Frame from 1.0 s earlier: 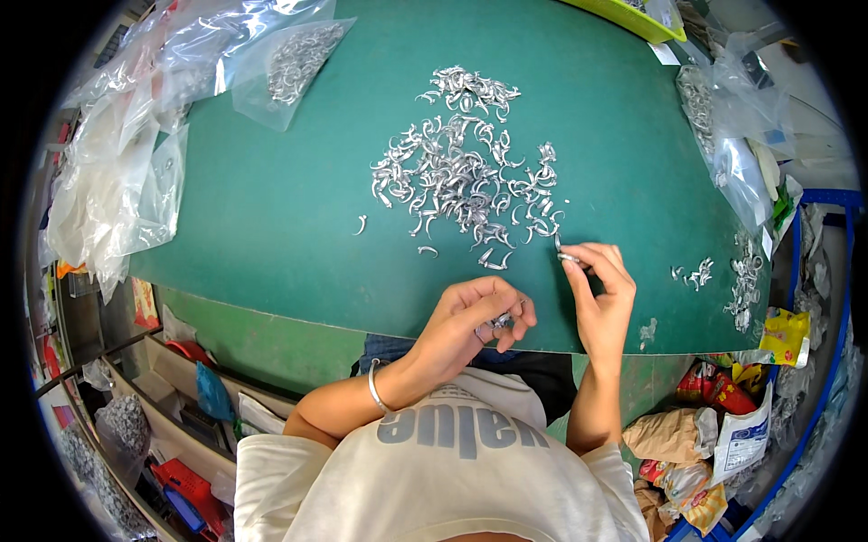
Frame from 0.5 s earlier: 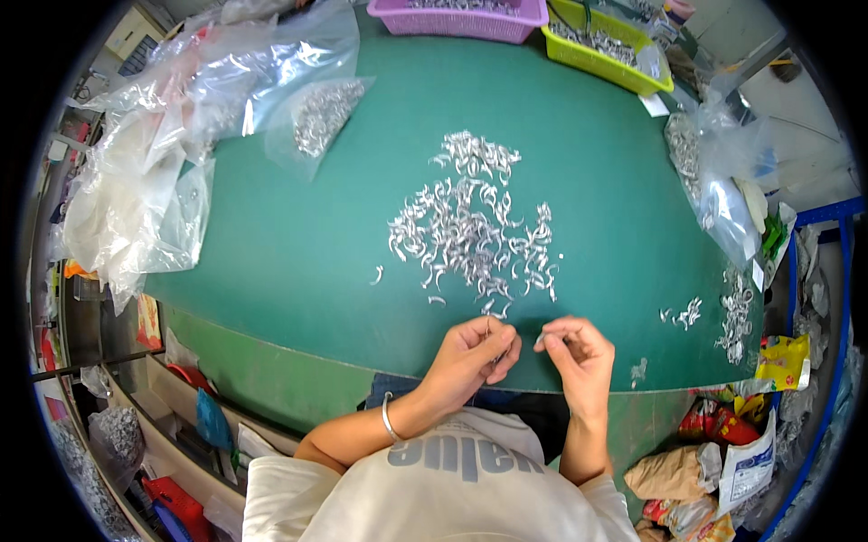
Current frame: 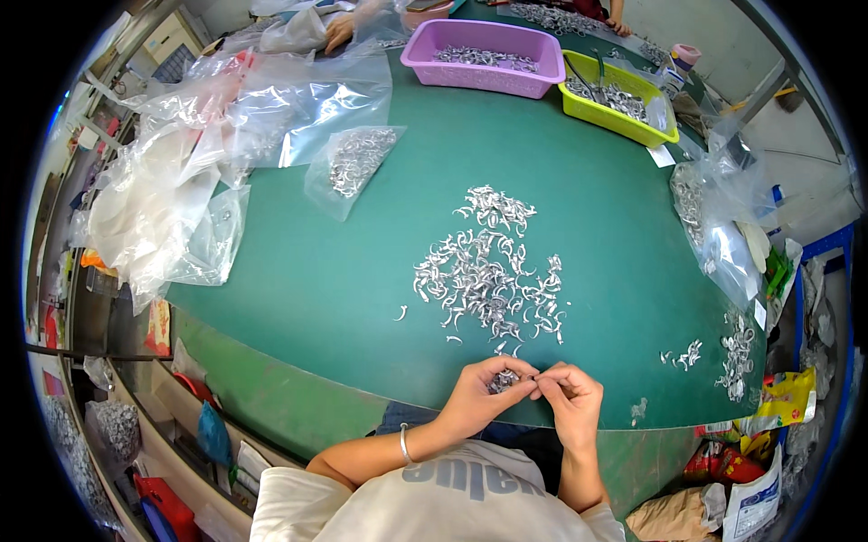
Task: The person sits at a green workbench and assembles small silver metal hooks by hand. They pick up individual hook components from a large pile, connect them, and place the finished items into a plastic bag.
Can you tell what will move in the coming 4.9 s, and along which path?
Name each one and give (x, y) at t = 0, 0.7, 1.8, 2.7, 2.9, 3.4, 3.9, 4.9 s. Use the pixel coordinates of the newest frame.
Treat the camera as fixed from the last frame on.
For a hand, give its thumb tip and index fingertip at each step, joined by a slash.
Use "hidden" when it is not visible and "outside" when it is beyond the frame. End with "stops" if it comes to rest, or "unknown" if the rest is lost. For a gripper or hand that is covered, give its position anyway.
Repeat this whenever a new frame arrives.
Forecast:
small silver hook: hidden hidden (558, 334) (555, 343) (552, 341) (533, 379) (532, 384) hidden
left hand: (532, 385)/(535, 375) (525, 376)/(531, 381) (519, 371)/(517, 388) (504, 356)/(526, 373) (509, 358)/(529, 373) (526, 377)/(531, 370) (519, 371)/(525, 382) (516, 366)/(525, 366)
right hand: (538, 381)/(537, 379) (537, 376)/(541, 376) (559, 344)/(567, 341) (558, 352)/(565, 341) (554, 351)/(561, 341) (535, 384)/(538, 372) (535, 385)/(538, 372) (550, 338)/(554, 333)

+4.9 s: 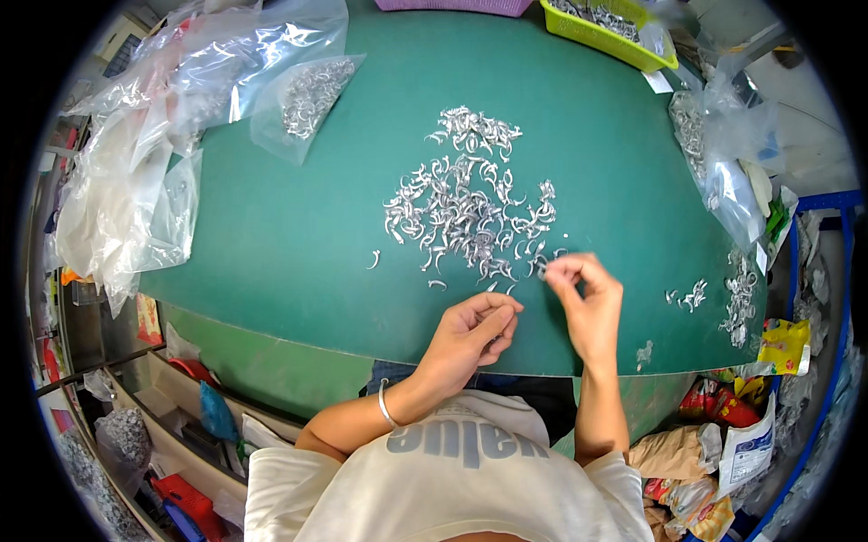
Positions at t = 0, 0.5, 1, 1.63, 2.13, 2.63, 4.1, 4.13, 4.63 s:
handful of silver hooks: (486, 327) (485, 321) (485, 330) (484, 335) (491, 341) (485, 334) (482, 340) (481, 341) (497, 349)
small silver hook: (542, 272) (525, 319) (530, 325) (524, 334) hidden hidden hidden hidden hidden
small silver hook: hidden hidden hidden hidden (559, 258) (524, 325) (531, 339) (530, 339) (556, 349)
left hand: (511, 313)/(520, 311) (516, 321)/(520, 317) (518, 335)/(526, 323) (512, 336)/(520, 333) (504, 312)/(520, 323) (521, 336)/(527, 324) (519, 349)/(521, 339) (519, 349)/(521, 339) (538, 361)/(542, 348)
right hand: (546, 278)/(551, 272) (525, 325)/(528, 315) (529, 334)/(533, 327) (532, 339)/(530, 336) (571, 260)/(573, 255) (529, 330)/(532, 313) (537, 338)/(538, 332) (537, 338)/(537, 333) (561, 349)/(560, 339)

